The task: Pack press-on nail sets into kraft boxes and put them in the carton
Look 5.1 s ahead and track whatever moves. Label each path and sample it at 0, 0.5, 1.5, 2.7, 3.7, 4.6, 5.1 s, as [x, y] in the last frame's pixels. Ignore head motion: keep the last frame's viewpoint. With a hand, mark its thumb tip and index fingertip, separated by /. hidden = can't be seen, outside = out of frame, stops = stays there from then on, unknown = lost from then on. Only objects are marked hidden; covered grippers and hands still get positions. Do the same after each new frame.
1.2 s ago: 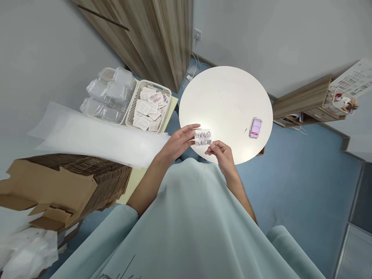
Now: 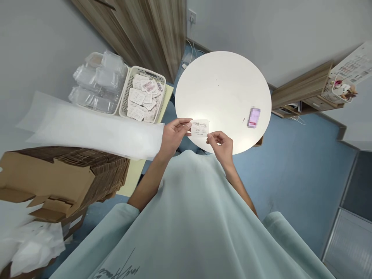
white card of press-on nails: [199, 129] [200, 131] [202, 133] [208, 134] [193, 130] hidden hidden
left hand: [194, 122]/[192, 120] [193, 127]/[190, 127] [198, 136]/[193, 133] [206, 136]/[202, 134] [180, 133]/[181, 130] [113, 109]/[112, 103] [117, 84]/[103, 71]
right hand: [207, 133]/[209, 138] [208, 135]/[206, 139] [210, 128]/[209, 126] [216, 131]/[214, 129] [197, 130]/[198, 128] [143, 112]/[147, 111] [143, 112]/[149, 112]

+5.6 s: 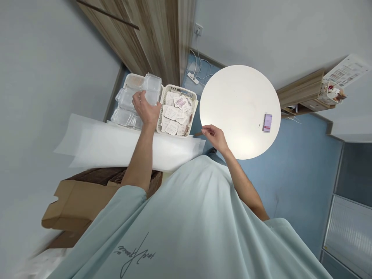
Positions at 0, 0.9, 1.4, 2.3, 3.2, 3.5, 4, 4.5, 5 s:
white card of press-on nails: hidden hidden hidden [243, 140] hidden hidden [220, 137] [215, 137] [226, 139]
clear hinged plastic case: [151, 97] [243, 136] [255, 141] [255, 148] [246, 143] [241, 140] [216, 141] [210, 147] [220, 141]
left hand: [161, 102]/[149, 90] [247, 144]/[235, 128] [260, 148]/[251, 136] [261, 155]/[253, 142] [239, 131]/[238, 134] [241, 138]/[236, 134] [215, 138]/[211, 135] [210, 146]/[203, 142] [222, 142]/[216, 137]
right hand: [201, 130]/[201, 129] [249, 141]/[239, 125] [264, 145]/[250, 132] [255, 152]/[249, 137] [260, 151]/[249, 141] [253, 149]/[243, 139] [223, 139]/[223, 134] [217, 140]/[218, 135] [230, 138]/[230, 137]

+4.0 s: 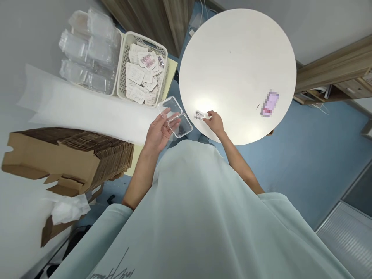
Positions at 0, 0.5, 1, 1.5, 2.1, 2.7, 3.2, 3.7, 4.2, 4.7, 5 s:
white card of press-on nails: [201, 115] [198, 115] [208, 119] [230, 115] [207, 128] [204, 131] [206, 134] [203, 138] [203, 130] [201, 129] [199, 129]
clear hinged plastic case: [176, 118] [167, 123] [182, 118] [204, 120] [206, 122] [205, 121] [208, 125] [206, 127] [203, 129] [201, 129] [200, 129]
left hand: [167, 113]/[172, 109] [163, 122]/[162, 117] [181, 119]/[180, 113] [202, 118]/[203, 113] [203, 121]/[206, 115] [201, 118]/[203, 113] [203, 124]/[207, 118] [201, 126]/[204, 122] [195, 112]/[203, 118] [200, 121]/[202, 116] [197, 121]/[201, 115]
right hand: [203, 118]/[206, 113] [200, 119]/[203, 113] [212, 119]/[214, 117] [235, 116]/[239, 116] [211, 127]/[213, 124] [208, 129]/[208, 125] [225, 111]/[220, 112] [222, 110]/[216, 111] [211, 137]/[210, 131] [207, 140]/[213, 135] [204, 139]/[207, 142]

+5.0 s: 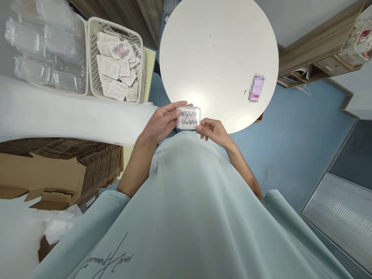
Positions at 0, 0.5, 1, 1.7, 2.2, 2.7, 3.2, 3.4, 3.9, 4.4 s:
white card of press-on nails: [188, 118] [192, 113] [192, 111] [186, 109] stops
clear hinged plastic case: [188, 118] [192, 112] [193, 111] [186, 109] stops
white foam wrapping sheet: [74, 117] [74, 117] [74, 117] [74, 117] [74, 117] [74, 117] [74, 117] [74, 117] [65, 115] [57, 115]
left hand: [185, 110]/[188, 104] [189, 118]/[185, 110] [189, 117]/[184, 109] [182, 113]/[179, 111] [181, 115]/[181, 113] [181, 115]/[181, 113] [157, 120]/[159, 116] [139, 124]/[137, 117] [128, 127]/[129, 122] [127, 125]/[131, 125]
right hand: [194, 126]/[199, 131] [198, 121]/[200, 125] [197, 119]/[200, 123] [187, 115]/[192, 120] [190, 118]/[190, 120] [191, 118]/[191, 120] [182, 118]/[180, 118] [165, 118]/[164, 118] [138, 126]/[138, 126] [135, 121]/[138, 120]

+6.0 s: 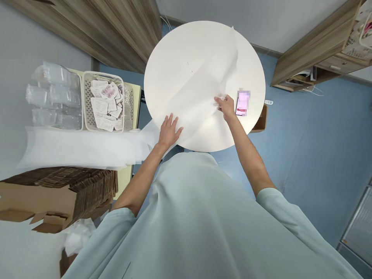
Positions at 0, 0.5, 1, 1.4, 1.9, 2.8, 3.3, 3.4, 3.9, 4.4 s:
white card of press-on nails: [172, 132] [172, 132] [172, 132] [172, 132] [175, 133] [197, 130] [199, 131] [198, 131] hidden hidden
clear hinged plastic case: [172, 132] [172, 132] [172, 132] [172, 132] [175, 133] [197, 130] [199, 131] [198, 131] hidden hidden
white foam wrapping sheet: [196, 101] [202, 96] [200, 93] [198, 88] [205, 86] [205, 86] [204, 87] [202, 87] [196, 90] [195, 91]
left hand: [182, 127]/[178, 118] [191, 146]/[193, 135] [197, 141]/[196, 130] [185, 134]/[187, 123] [170, 138]/[175, 129] [195, 135]/[198, 125] [196, 136]/[198, 127] [197, 136]/[197, 127] [189, 133]/[193, 131] [191, 130]/[192, 131]
right hand: [213, 95]/[217, 96] [217, 88]/[220, 92] [201, 123]/[204, 123] [202, 130]/[203, 131] [217, 126]/[218, 126] [216, 136]/[215, 138] [203, 136]/[202, 138] [199, 137]/[199, 139] [192, 138]/[192, 140] [191, 139]/[191, 140]

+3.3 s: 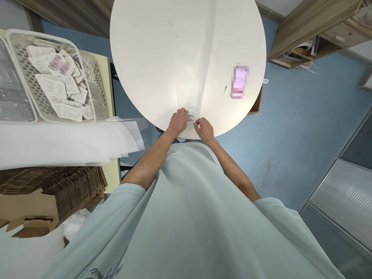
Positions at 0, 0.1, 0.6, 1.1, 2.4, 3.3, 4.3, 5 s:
white foam wrapping sheet: [193, 60] [191, 61] [182, 64] [182, 66] [188, 70] [188, 70] [181, 66] [181, 63]
left hand: [187, 122]/[188, 112] [188, 122]/[188, 112] [178, 119]/[183, 117] [181, 116]/[182, 117] [179, 116]/[178, 116] [187, 129]/[193, 119] [185, 119]/[183, 117] [189, 110]/[187, 108]
right hand: [195, 123]/[194, 125] [191, 124]/[190, 126] [183, 125]/[182, 127] [182, 126]/[181, 127] [190, 118]/[192, 118] [190, 121]/[195, 124] [194, 117]/[192, 117] [190, 111]/[187, 109]

